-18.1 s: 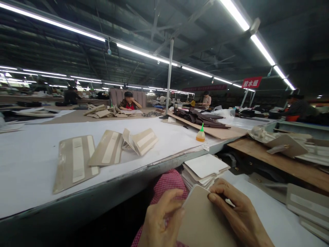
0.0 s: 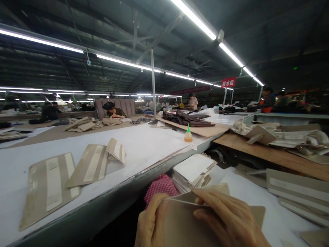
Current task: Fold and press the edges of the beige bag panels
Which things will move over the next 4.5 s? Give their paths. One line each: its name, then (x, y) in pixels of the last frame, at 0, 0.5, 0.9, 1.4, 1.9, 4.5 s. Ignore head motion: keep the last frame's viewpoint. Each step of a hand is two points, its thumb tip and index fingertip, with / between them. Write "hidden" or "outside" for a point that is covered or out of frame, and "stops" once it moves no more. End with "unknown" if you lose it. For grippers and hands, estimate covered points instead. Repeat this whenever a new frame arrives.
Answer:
beige bag panel: (198, 221) (200, 225) (201, 225) (195, 221) (189, 215) (191, 209)
right hand: (202, 208)/(193, 192) (199, 199)/(195, 194) (200, 198)/(194, 206) (196, 202)/(192, 203) (192, 199)/(187, 181) (218, 186)/(230, 196)

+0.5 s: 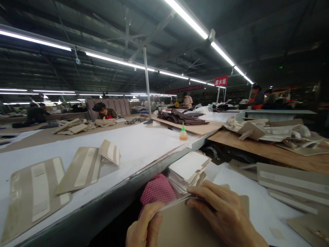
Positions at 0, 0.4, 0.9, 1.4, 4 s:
beige bag panel: (193, 223) (193, 223) (189, 219) (183, 213) (185, 208)
right hand: (192, 197)/(188, 192) (193, 196)/(188, 204) (189, 201)/(185, 201) (185, 198)/(180, 180) (210, 183)/(222, 191)

